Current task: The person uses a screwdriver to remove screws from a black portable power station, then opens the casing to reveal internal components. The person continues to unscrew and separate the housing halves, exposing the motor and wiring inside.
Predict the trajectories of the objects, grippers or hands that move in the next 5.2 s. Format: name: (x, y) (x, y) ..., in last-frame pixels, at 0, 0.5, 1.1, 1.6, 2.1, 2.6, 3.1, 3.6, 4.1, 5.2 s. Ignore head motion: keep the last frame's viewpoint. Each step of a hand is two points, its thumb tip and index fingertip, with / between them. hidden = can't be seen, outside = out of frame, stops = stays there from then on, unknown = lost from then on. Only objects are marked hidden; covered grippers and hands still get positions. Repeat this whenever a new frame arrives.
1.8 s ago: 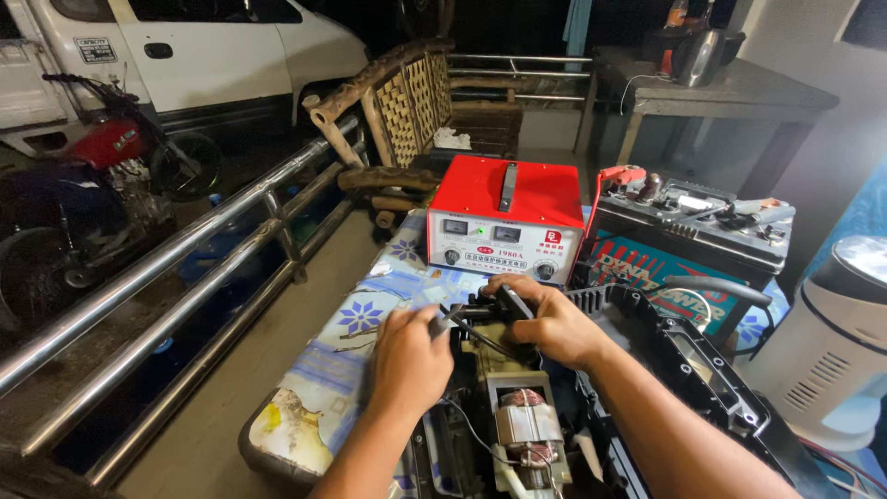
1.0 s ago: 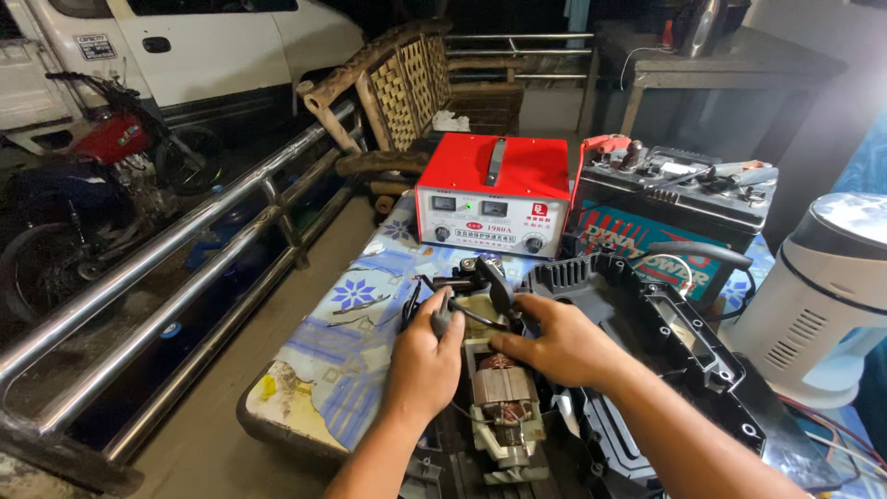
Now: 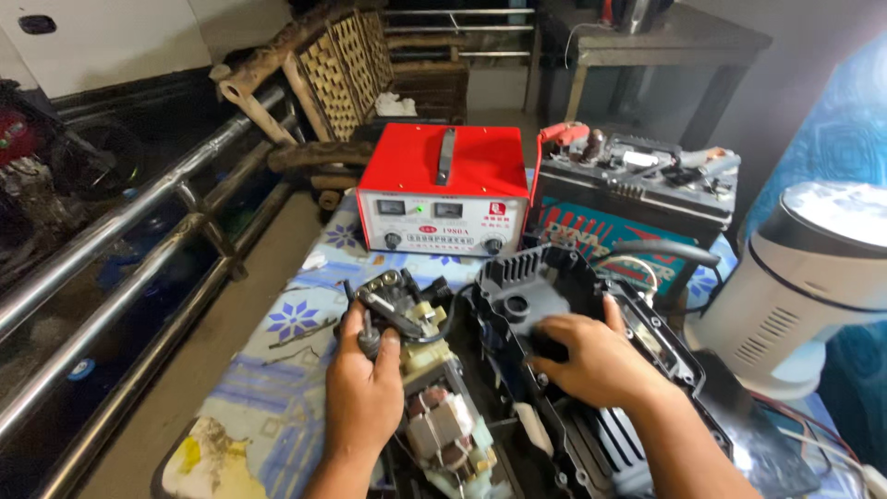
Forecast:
electric motor and pump assembly: (430, 392) (438, 395) (438, 399) (436, 399) (435, 399) (439, 392) (439, 409) (434, 405) (437, 408) (466, 370)
gray-handled screwdriver: (367, 334) (385, 332) (378, 330) (373, 334) (370, 339) (373, 331) (369, 329) (332, 332) (330, 343) (326, 362)
black plastic housing half: (589, 381) (601, 398) (592, 390) (639, 397) stops
black plastic housing half: (457, 450) outside outside outside stops
left hand: (393, 334)/(368, 298) (407, 339)/(366, 298) (399, 333)/(365, 298) (397, 333)/(364, 298) (395, 335)/(363, 306) (391, 331)/(364, 311) (386, 326)/(363, 304) (360, 321)/(352, 301) (362, 340)/(356, 305) (349, 369)/(340, 358)
right hand: (536, 365)/(535, 316) (537, 357)/(538, 329) (540, 358)/(541, 325) (462, 417)/(466, 354) (435, 327)/(445, 328) (455, 284)/(455, 279) (465, 389)/(456, 367) (476, 368)/(465, 337) (453, 418)/(490, 369) (452, 413)/(480, 330)

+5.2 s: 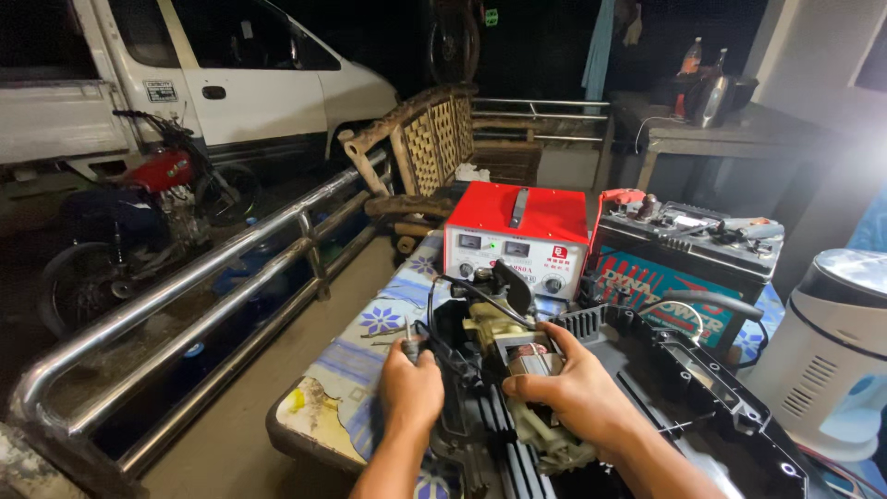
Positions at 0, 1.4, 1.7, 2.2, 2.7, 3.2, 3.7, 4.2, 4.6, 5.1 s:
electric motor and pump assembly: (524, 360) (539, 364) (537, 364) (534, 370) (538, 362) (514, 350) (518, 340) (510, 360) (497, 379) (500, 385)
gray-handled screwdriver: (410, 345) (387, 324) (433, 325) (487, 360) (453, 342) (442, 350) (452, 340) (467, 329) (468, 331) (480, 326)
left hand: (427, 353)/(420, 346) (422, 339)/(423, 332) (443, 329)/(433, 318) (468, 380)/(462, 374) (469, 360)/(465, 363) (458, 363)/(459, 365) (470, 351)/(482, 344) (505, 331)/(510, 341) (507, 349)/(512, 350) (524, 363)/(518, 348)
right hand: (511, 384)/(538, 336) (537, 362)/(546, 335) (528, 367)/(543, 335) (521, 379)/(544, 340) (545, 355)/(545, 340) (539, 356)/(531, 326) (530, 390)/(544, 321) (499, 401)/(529, 330) (527, 379)/(529, 312) (537, 398)/(535, 317)

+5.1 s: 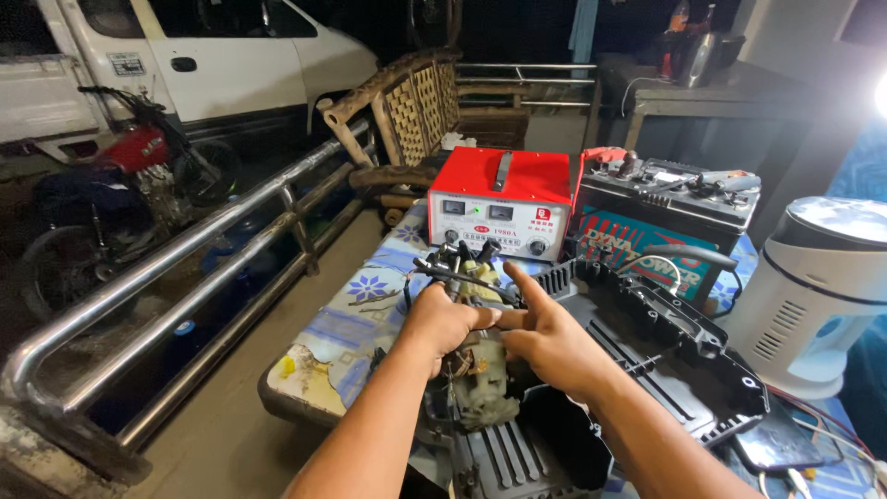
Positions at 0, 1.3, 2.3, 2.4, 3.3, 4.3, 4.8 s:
electric motor and pump assembly: (475, 340) (453, 321) (480, 325) (483, 327) (485, 340) (483, 345) (478, 326)
gray-handled screwdriver: (453, 284) hidden (430, 280) (433, 280) (452, 286) (461, 298) (441, 325)
left hand: (498, 317)/(492, 303) (457, 283)/(467, 293) (474, 288)/(475, 282) (474, 287)/(474, 284) (483, 310)/(477, 312) (492, 322)/(466, 317) (481, 344)/(458, 339)
right hand: (510, 348)/(508, 272) (520, 343)/(523, 341) (531, 371)/(540, 323) (521, 373)/(522, 317) (542, 402)/(524, 349) (522, 400)/(517, 375) (502, 362)/(497, 353)

